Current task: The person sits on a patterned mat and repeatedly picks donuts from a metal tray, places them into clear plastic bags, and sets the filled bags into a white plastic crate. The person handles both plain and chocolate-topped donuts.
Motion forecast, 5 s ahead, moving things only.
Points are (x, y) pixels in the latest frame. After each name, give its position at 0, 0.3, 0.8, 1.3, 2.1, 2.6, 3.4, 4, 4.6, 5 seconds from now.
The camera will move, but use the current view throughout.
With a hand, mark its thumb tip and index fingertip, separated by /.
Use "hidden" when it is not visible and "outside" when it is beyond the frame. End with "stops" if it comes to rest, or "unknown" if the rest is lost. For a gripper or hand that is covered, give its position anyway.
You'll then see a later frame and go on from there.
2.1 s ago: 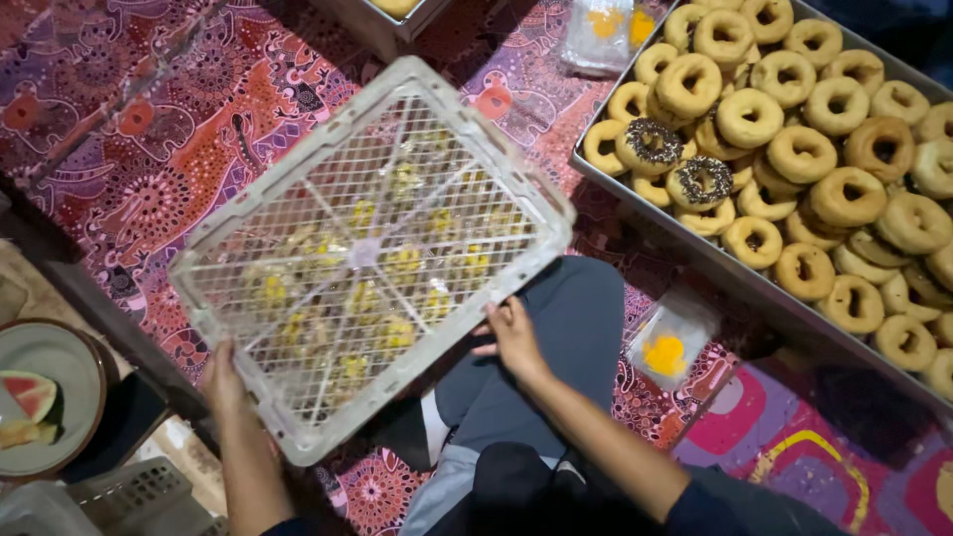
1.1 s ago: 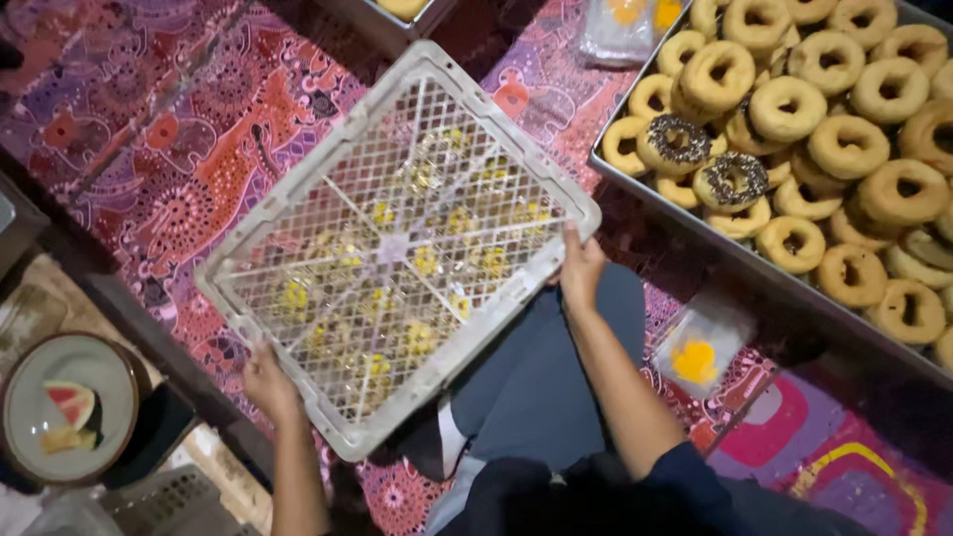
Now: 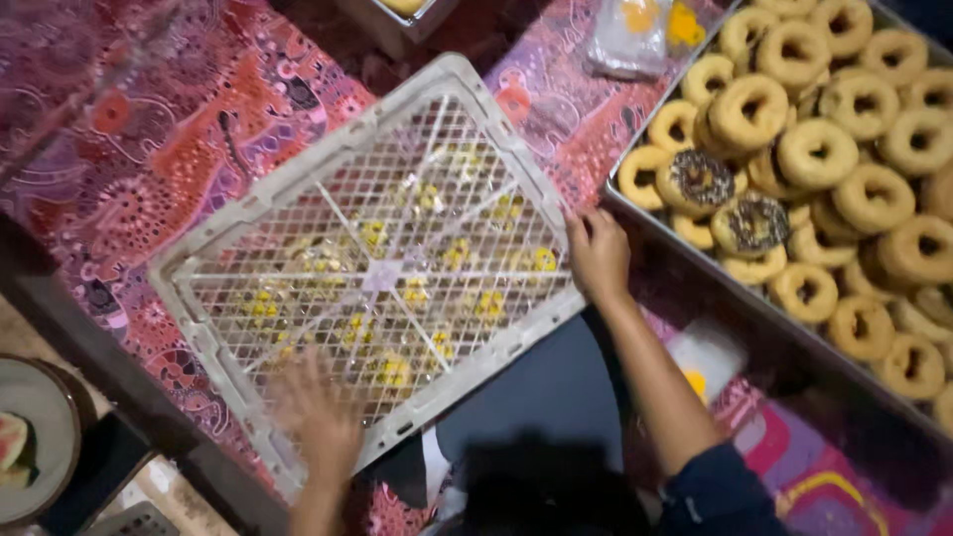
white plastic mesh crate: (381, 277) (400, 279) (396, 276) (434, 268) (420, 352) (419, 362) outside stops
left hand: (364, 382)/(311, 342) (458, 417)/(431, 342) (447, 407)/(426, 340) (432, 411)/(428, 337) (251, 423)/(181, 431) (267, 406)/(284, 405) unknown
right hand: (569, 212)/(576, 214) (529, 225)/(553, 173) (520, 228)/(559, 179) (510, 239)/(548, 172) (507, 373)/(517, 359) (513, 341)/(511, 346) outside outside outside outside

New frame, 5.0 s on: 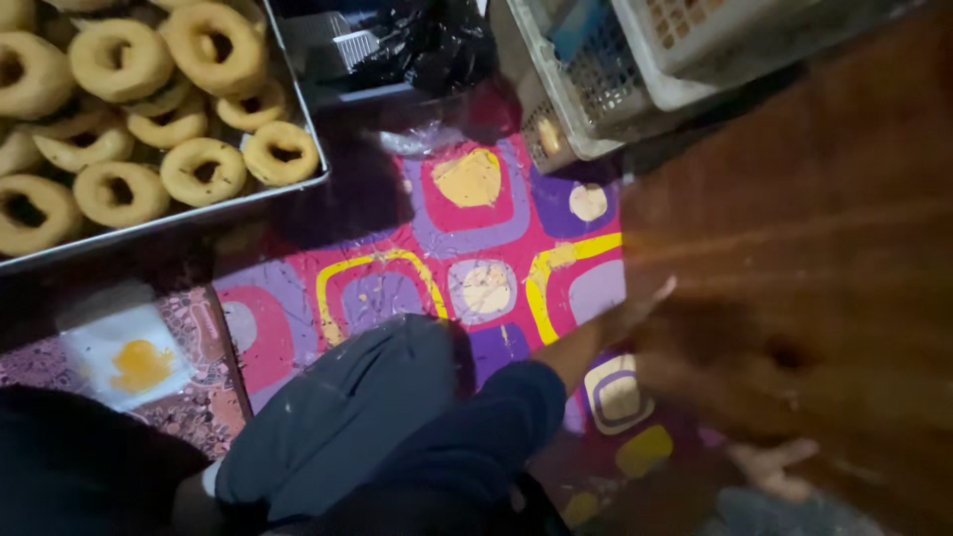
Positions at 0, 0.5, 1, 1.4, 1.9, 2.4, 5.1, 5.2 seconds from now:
wooden board: (797, 275) (830, 247) (633, 282) (633, 282) (633, 282) (633, 282) hidden hidden
left hand: (671, 282)/(683, 290) (522, 377)/(535, 350) outside outside (114, 382)/(63, 368) (51, 533)/outside outside outside
right hand: (842, 436)/(850, 449) outside/(949, 341) (707, 330)/(711, 320) (499, 419)/(515, 399) (129, 422)/(140, 356) (456, 378)/(477, 366) (269, 293)/(292, 277) (253, 312)/(272, 290)

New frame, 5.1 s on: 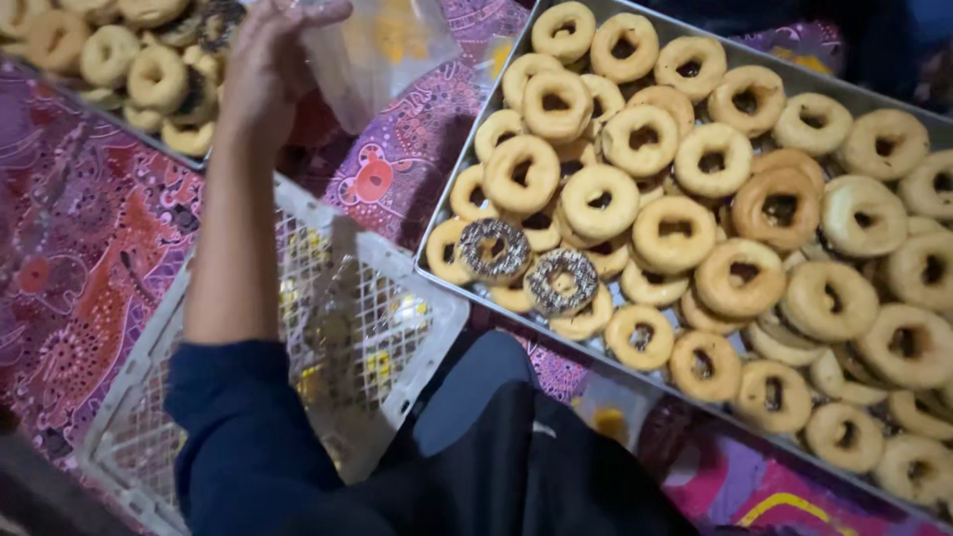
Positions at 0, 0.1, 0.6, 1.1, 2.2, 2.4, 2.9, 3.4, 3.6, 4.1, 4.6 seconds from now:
clear pack of plastic bags: (381, 52) (364, 98) (479, 518) (445, 500) (430, 499) (431, 508) (429, 526) (432, 512) (437, 510) (451, 507) (428, 509)
left hand: (304, 24)/(314, 23) (256, 89)/(267, 89) (472, 507)/(482, 496) outside/(403, 459) outside/(408, 464) outside/(416, 474) outside/(417, 474) outside/(414, 469) outside/(417, 469) outside/(428, 471) (405, 534)/(400, 464)
right hand: (837, 513)/(838, 495) outside/(832, 506) (511, 506)/(503, 477) (454, 515)/(460, 517) (447, 516)/(443, 503) (452, 518)/(456, 514) outside/(438, 528) (429, 525)/(442, 504) (437, 521)/(441, 504) (449, 512)/(457, 487) outside

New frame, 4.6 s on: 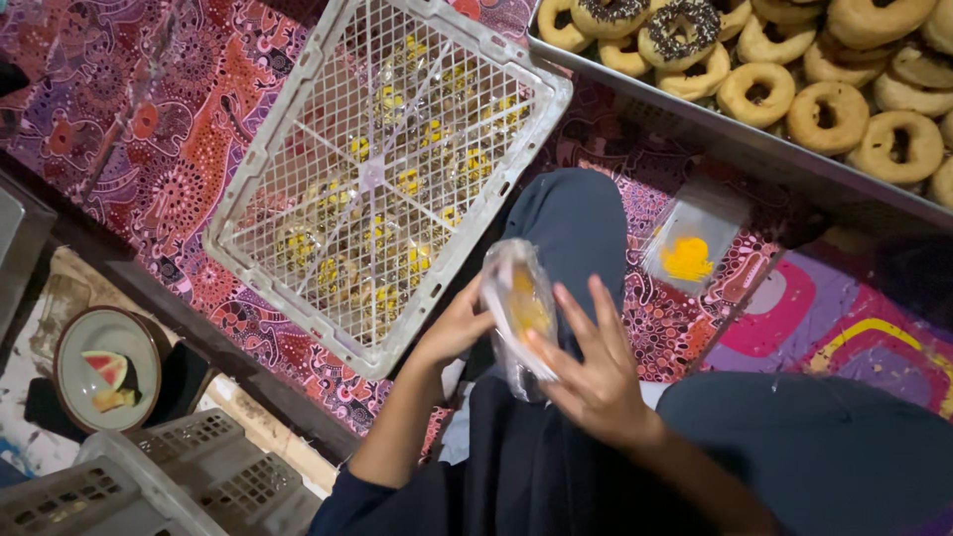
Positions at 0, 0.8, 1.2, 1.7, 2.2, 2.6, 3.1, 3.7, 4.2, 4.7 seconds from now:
clear pack of plastic bags: (520, 316) outside outside stops
stack of yellow-logo plastic bags: hidden (744, 375) (629, 294) (577, 296) (580, 296) (631, 331) (587, 300) (670, 261) (737, 236) (728, 239)
left hand: (510, 309)/(504, 257) outside (528, 235)/(563, 285) (538, 315)/(543, 314) (539, 305)/(547, 304) (573, 335)/(598, 330) (548, 303)/(552, 309) (612, 269)/(606, 273) (681, 249)/(665, 222) (657, 263)/(674, 204)
right hand: (550, 373)/(542, 335) (757, 410)/(800, 400) (646, 345)/(640, 319) (585, 290)/(590, 261) (571, 291)/(581, 255) (652, 330)/(628, 291) (591, 298)/(614, 263) (655, 287)/(678, 260) (706, 258)/(730, 256) (668, 228)/(677, 220)

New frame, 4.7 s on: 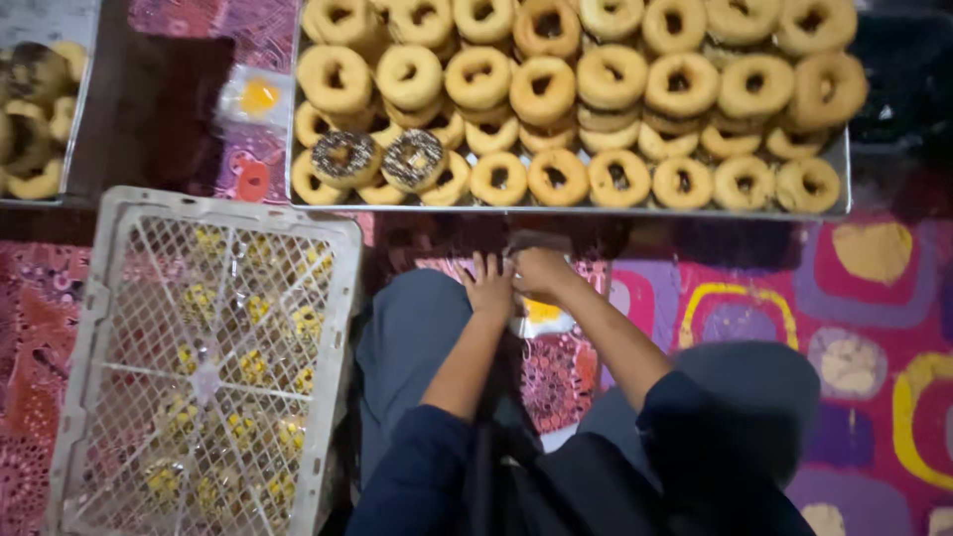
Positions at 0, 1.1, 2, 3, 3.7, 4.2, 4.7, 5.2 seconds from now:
chocolate sprinkle donut: (414, 159) (452, 199) (545, 315) (562, 490) (492, 349) (629, 295) stops
chocolate sprinkle donut: (344, 158) (344, 158) (344, 158) (344, 158) (344, 158) (344, 158) (344, 158) (457, 276)
clear yellow-logo plastic bag: hidden (407, 270) (547, 322) (562, 490) (491, 357) (629, 298) stops
clear yellow-logo plastic bag: hidden hidden hidden hidden hidden hidden (417, 271) (381, 263)
left hand: (523, 313)/(512, 257) (364, 258)/(395, 236) (530, 306)/(554, 293) (542, 427)/(568, 427) (466, 377)/(455, 350) (535, 317)/(518, 256) (376, 262)/(403, 245) (332, 279)/(364, 248)
right hand: (518, 279)/(523, 267) (443, 244)/(471, 127) (569, 368)/(594, 322) (564, 471)/(557, 448) (528, 342)/(534, 321) (530, 274)/(530, 263) (451, 338)/(437, 308) (435, 302)/(507, 210)

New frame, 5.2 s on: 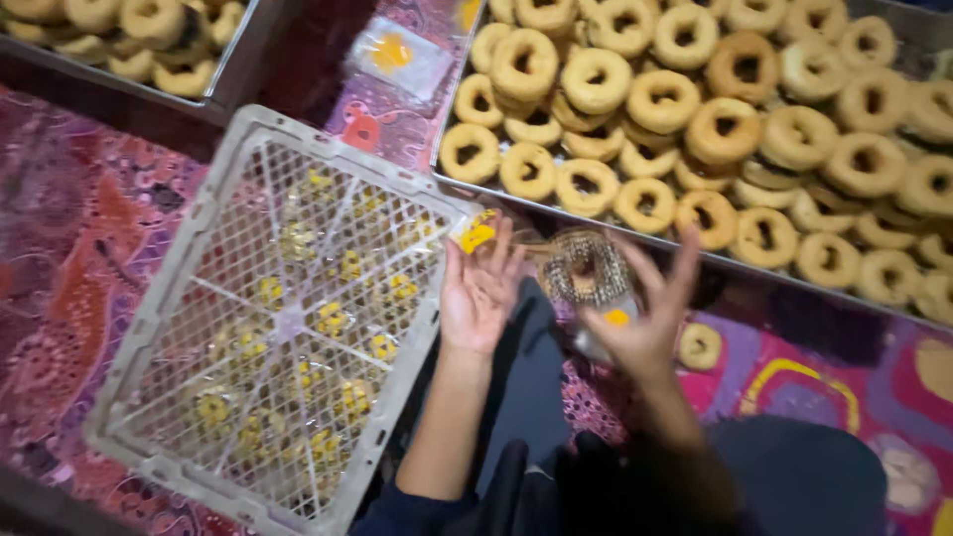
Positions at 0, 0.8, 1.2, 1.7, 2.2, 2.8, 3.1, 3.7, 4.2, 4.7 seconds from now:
chocolate sprinkle donut: (584, 271) (707, 377) (682, 452) (614, 428) (536, 384) (692, 319) stops
chocolate-topped golden donut: outside outside outside outside outside outside outside outside (722, 385) (731, 409)
clear yellow-logo plastic bag: (482, 241) (691, 370) (675, 442) (610, 426) (532, 390) (690, 321) stops
clear yellow-logo plastic bag: hidden hidden hidden hidden hidden hidden (624, 266) (682, 255) (728, 337) (736, 413)
left hand: (447, 245)/(484, 222) (701, 356)/(699, 329) (715, 501)/(726, 488) (615, 395)/(613, 399) (525, 404)/(518, 380) (586, 316)/(583, 257) (600, 275)/(570, 239) (663, 238)/(692, 237) (758, 339)/(755, 304) (723, 381)/(718, 355)
right hand: (570, 291)/(680, 218) (759, 378)/(758, 361) (825, 471)/(856, 413) (680, 399)/(668, 386) (569, 382)/(576, 360) (588, 277)/(589, 270) (613, 294)/(612, 290) outside (755, 395)/(732, 365) (786, 423)/(792, 402)

